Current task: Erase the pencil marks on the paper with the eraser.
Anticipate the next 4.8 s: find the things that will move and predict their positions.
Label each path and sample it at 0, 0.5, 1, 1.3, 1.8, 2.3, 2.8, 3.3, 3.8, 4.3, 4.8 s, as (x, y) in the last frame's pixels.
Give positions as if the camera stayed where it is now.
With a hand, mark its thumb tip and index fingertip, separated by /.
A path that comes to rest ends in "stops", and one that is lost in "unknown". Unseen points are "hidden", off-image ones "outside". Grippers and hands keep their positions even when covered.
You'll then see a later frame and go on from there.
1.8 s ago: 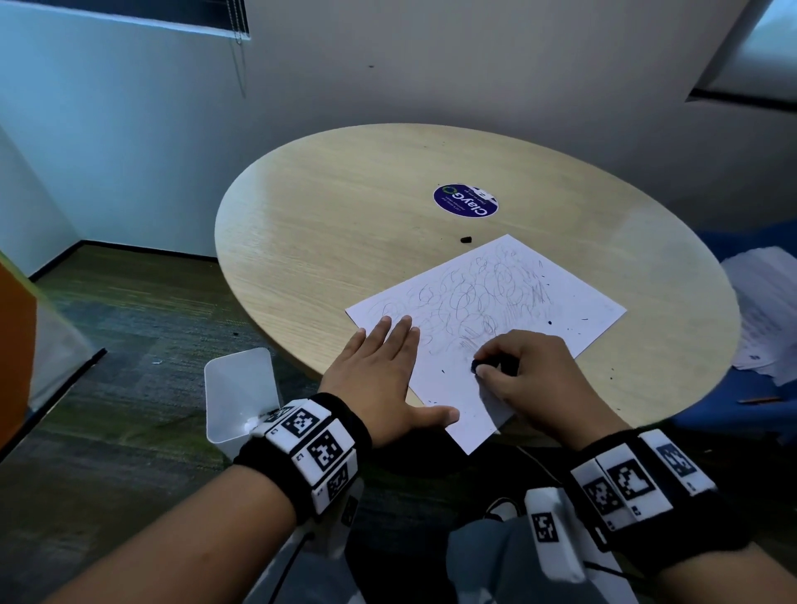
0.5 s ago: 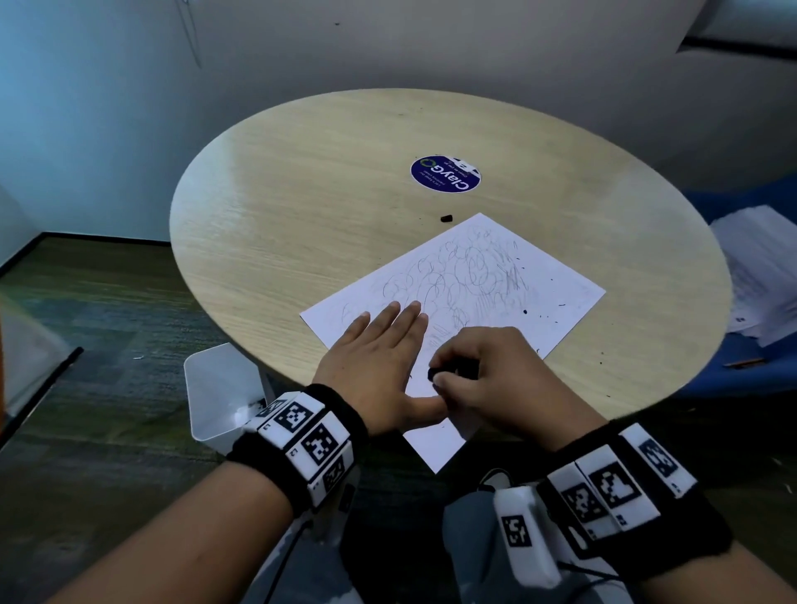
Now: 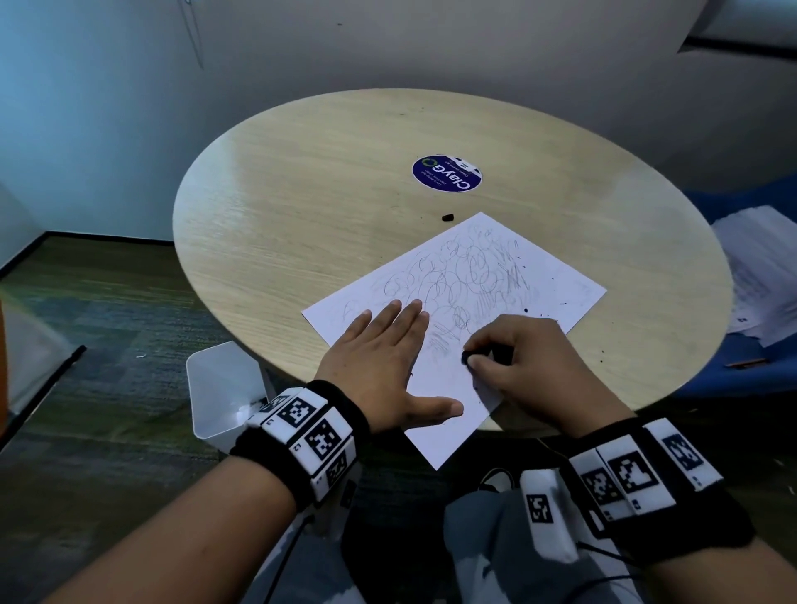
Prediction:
black eraser: (486, 355) (462, 379) (479, 358) (470, 355) (468, 344) (438, 372) (492, 339) (496, 337) (485, 360) (500, 334) (487, 357)
left hand: (459, 400)/(426, 301) (457, 400)/(426, 300) (460, 402)/(427, 300) (459, 402)/(426, 300) (457, 401)/(427, 299) (449, 396)/(426, 300) (459, 403)/(427, 300) (471, 380)/(448, 298) (471, 386)/(449, 298) stops
right hand: (474, 362)/(463, 361) (454, 387)/(444, 389) (468, 361)/(458, 361) (460, 360)/(450, 361) (452, 352)/(443, 355) (430, 377)/(423, 381) (484, 344)/(472, 345) (487, 341)/(477, 341) (482, 360)/(472, 362) (492, 338)/(482, 340) (479, 365)/(469, 366)

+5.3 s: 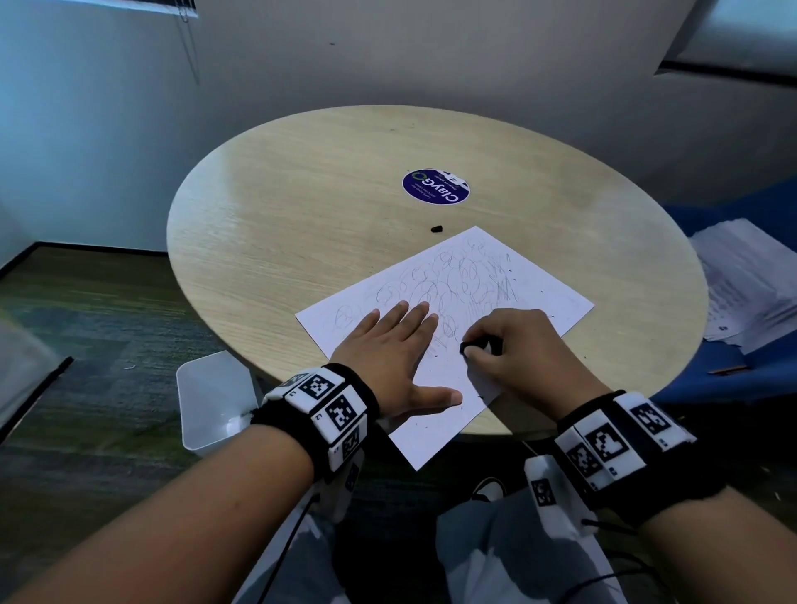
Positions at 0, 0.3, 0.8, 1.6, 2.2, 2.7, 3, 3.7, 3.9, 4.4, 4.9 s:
black eraser: (481, 345) (466, 354) (467, 351) (438, 358) (436, 360) (444, 348) (435, 354) (430, 356) (452, 337) (438, 361) (455, 344)
left hand: (459, 391)/(437, 306) (458, 391)/(437, 305) (458, 391)/(436, 307) (431, 383)/(411, 303) (432, 385)/(410, 304) stops
right hand: (471, 349)/(461, 349) (459, 353)/(450, 354) (458, 355)/(449, 357) (432, 359)/(423, 362) (429, 362)/(420, 364) (439, 347)/(430, 352) (428, 359)/(417, 363) (429, 354)/(419, 356) (439, 344)/(430, 348) (432, 366)/(421, 369) (443, 353)/(434, 357)

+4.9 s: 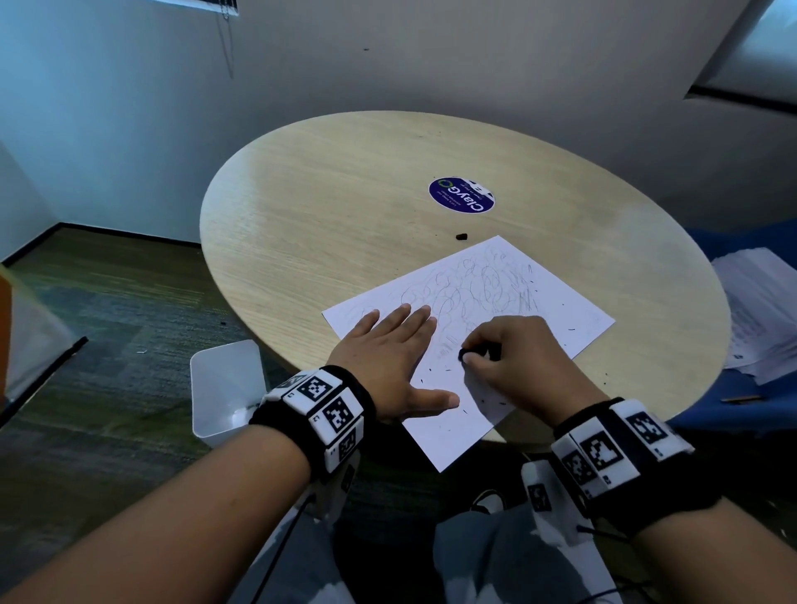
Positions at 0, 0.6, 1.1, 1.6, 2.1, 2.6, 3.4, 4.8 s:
black eraser: (479, 351) (475, 342) (462, 349) (455, 355) (459, 339) (442, 352) (451, 342) (429, 352)
left hand: (457, 393)/(435, 309) (456, 395)/(434, 310) (455, 393)/(436, 308) (455, 393)/(436, 308) (455, 394)/(433, 306) (451, 392)/(427, 303) (454, 396)/(425, 304) (424, 396)/(398, 305)
right hand: (467, 359)/(458, 362) (467, 343)/(458, 348) (455, 355)/(447, 361) (453, 353)/(445, 359) (453, 341)/(445, 349) (442, 353)/(436, 360) (446, 348)/(437, 356) (419, 369)/(412, 375)

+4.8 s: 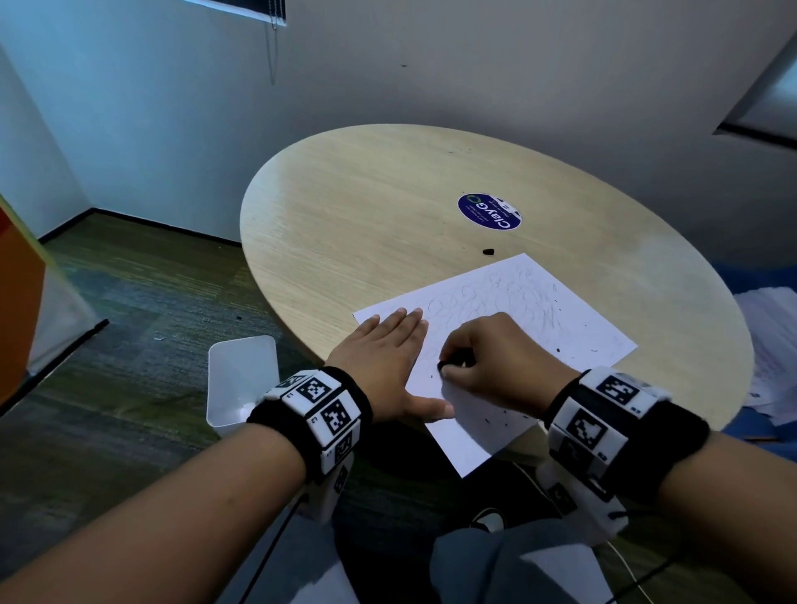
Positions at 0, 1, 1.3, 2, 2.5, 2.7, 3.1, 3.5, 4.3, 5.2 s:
black eraser: (456, 360) (450, 349) (453, 346) (458, 345) (438, 360) (449, 347) (432, 364) (427, 361) (438, 337) (419, 356)
left hand: (447, 402)/(426, 312) (447, 402)/(427, 311) (453, 404)/(427, 311) (439, 395)/(410, 304) stops
right hand: (446, 376)/(437, 381) (443, 360)/(438, 370) (449, 351)/(439, 358) (449, 355)/(441, 361) (435, 367)/(427, 374) (445, 354)/(439, 361) (430, 376)/(422, 382) (428, 371)/(419, 379) (434, 342)/(426, 351) (423, 356)/(420, 365)

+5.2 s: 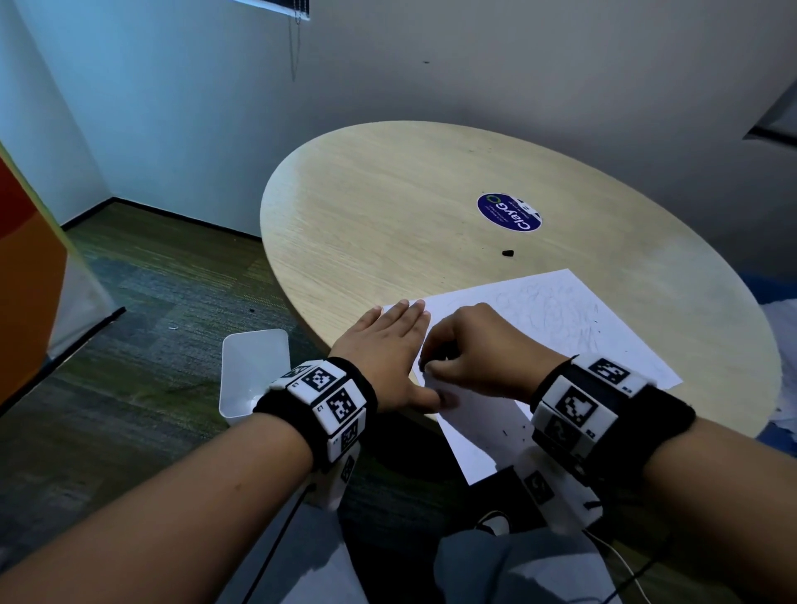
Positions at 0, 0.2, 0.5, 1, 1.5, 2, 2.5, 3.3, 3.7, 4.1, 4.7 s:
black eraser: (437, 356) (445, 341) (445, 340) (454, 336) (451, 331) (428, 349) (457, 323) (459, 345) (461, 355) (471, 357) (472, 361)
right hand: (441, 356)/(437, 365) (439, 353)/(435, 362) (444, 347)/(438, 356) (454, 340)/(441, 349) (449, 339)/(439, 344) (433, 352)/(426, 359) (455, 328)/(444, 334) (457, 351)/(447, 357) (457, 363)/(449, 369) (465, 365)/(455, 370) (466, 371)/(458, 375)

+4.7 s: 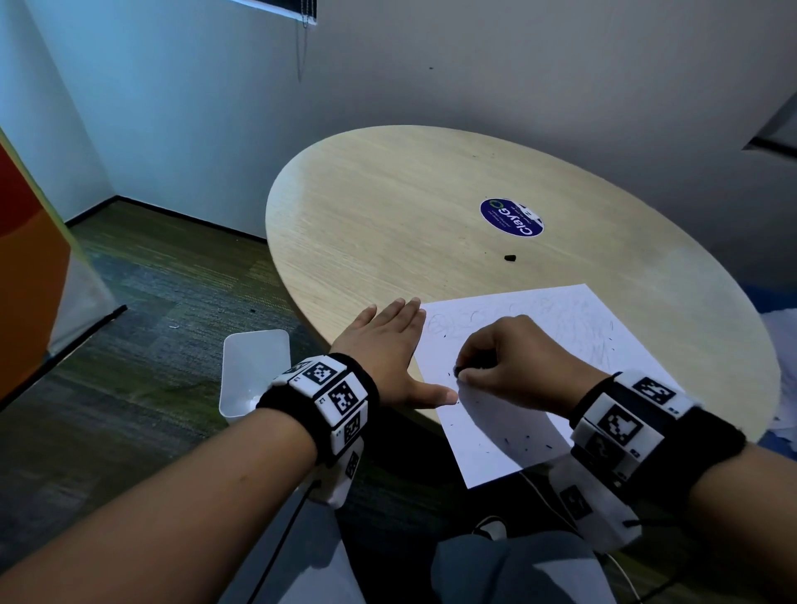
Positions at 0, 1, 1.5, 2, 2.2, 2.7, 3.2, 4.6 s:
black eraser: (474, 364) (462, 320) (439, 328) (457, 314) (442, 327) (450, 313) (438, 322) (438, 318)
right hand: (469, 373)/(461, 377) (458, 326)/(450, 330) (443, 328)/(437, 335) (454, 316)/(449, 323) (440, 330)/(434, 336) (443, 322)/(439, 328) (438, 325)/(440, 335) (435, 322)/(433, 327)

